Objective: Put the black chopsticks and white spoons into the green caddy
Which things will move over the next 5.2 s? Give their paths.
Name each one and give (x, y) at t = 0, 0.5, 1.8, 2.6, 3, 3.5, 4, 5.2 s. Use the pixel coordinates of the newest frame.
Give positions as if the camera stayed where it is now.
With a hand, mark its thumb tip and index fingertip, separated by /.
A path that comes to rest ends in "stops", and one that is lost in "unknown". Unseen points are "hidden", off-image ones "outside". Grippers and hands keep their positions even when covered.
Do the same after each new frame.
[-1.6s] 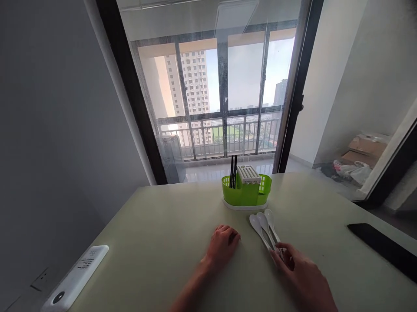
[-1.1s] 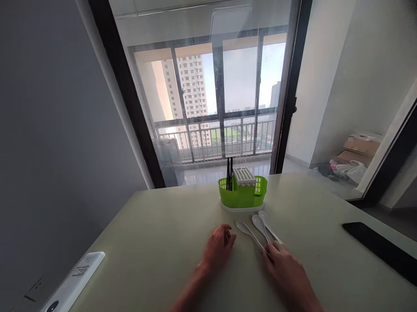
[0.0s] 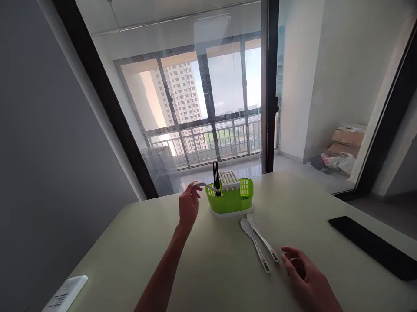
white soup spoon: (207, 186) (217, 193) stops
white soup spoon: (253, 240) (253, 240) (211, 202) (211, 188) (211, 190) stops
white soup spoon: (261, 236) (261, 236) (261, 236) (261, 236) (261, 236) (261, 236) (261, 236) (193, 173)
left hand: (196, 187)/(200, 184) (214, 195)/(216, 190) (198, 185)/(197, 183) (208, 190)/(210, 188) (208, 191)/(212, 188) (207, 192)/(212, 189) (221, 211)/(225, 204) (191, 171)/(182, 159)
right hand: (283, 256)/(282, 252) (283, 256)/(281, 253) (282, 256)/(279, 255) (282, 257)/(278, 257) stops

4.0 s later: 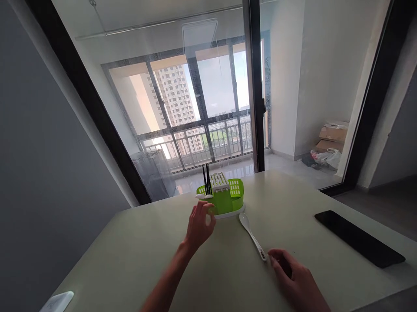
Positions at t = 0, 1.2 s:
white soup spoon: (251, 235) (180, 179)
left hand: (212, 214)/(215, 208) (178, 177)/(168, 166)

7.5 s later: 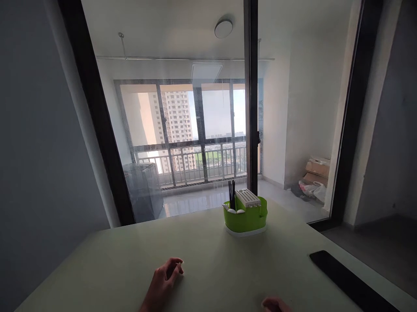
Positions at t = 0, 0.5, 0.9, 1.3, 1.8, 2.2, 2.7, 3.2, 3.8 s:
green utensil caddy: (246, 217) (246, 217) (246, 217) (243, 216) (242, 219) (230, 225) (214, 233) (200, 247) (204, 248)
left hand: (182, 263)/(184, 266) (182, 264)/(184, 267) (181, 264)/(183, 267) (180, 264)/(183, 268) (180, 266)/(183, 270) (180, 267)/(182, 270) (180, 267)/(183, 269) (171, 263)/(174, 262) (172, 263)/(175, 261)

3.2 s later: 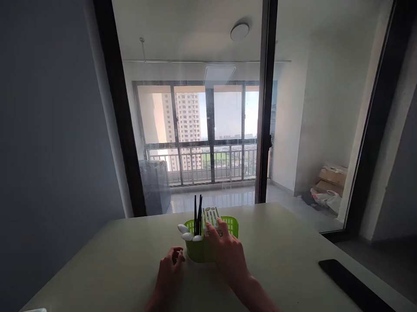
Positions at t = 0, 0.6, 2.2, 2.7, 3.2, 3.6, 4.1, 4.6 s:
bundle of black chopsticks: (197, 215) (197, 215) hidden (176, 208) (150, 252) (123, 298) (117, 306) (123, 306)
right hand: (213, 237)/(208, 225) (222, 258)/(219, 236) unknown

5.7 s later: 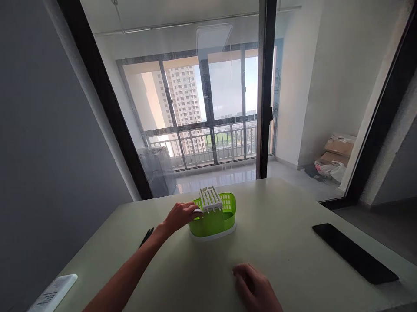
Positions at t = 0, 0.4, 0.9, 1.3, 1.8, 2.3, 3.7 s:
green utensil caddy: (212, 216) (212, 216) (212, 216) (212, 216) (212, 216) (212, 216) (170, 207)
white soup spoon: (197, 211) (173, 206) (161, 242) (162, 247) (163, 254) (166, 250) (169, 247)
white soup spoon: (176, 192) (172, 185) (141, 244) (145, 252) (153, 260) (156, 264) (162, 261)
white soup spoon: (173, 194) (170, 188) (158, 245) (153, 258) (146, 268) (148, 268) (155, 257)
left hand: (202, 214)/(199, 214) (160, 177)/(163, 191) (166, 216)/(154, 229) (168, 228)/(151, 237) (171, 233)/(158, 242) (171, 232)/(163, 238) (169, 197)/(171, 191)

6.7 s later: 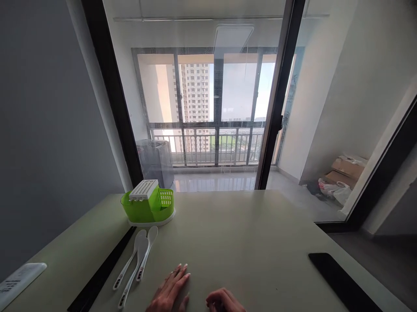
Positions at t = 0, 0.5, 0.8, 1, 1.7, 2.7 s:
bundle of black chopsticks: (104, 270) (104, 270) (104, 270) (104, 270) (114, 261) hidden
left hand: (186, 297)/(192, 272) (186, 297)/(193, 272) (185, 297)/(192, 273) (186, 298)/(194, 274) (111, 267)/(101, 254) unknown

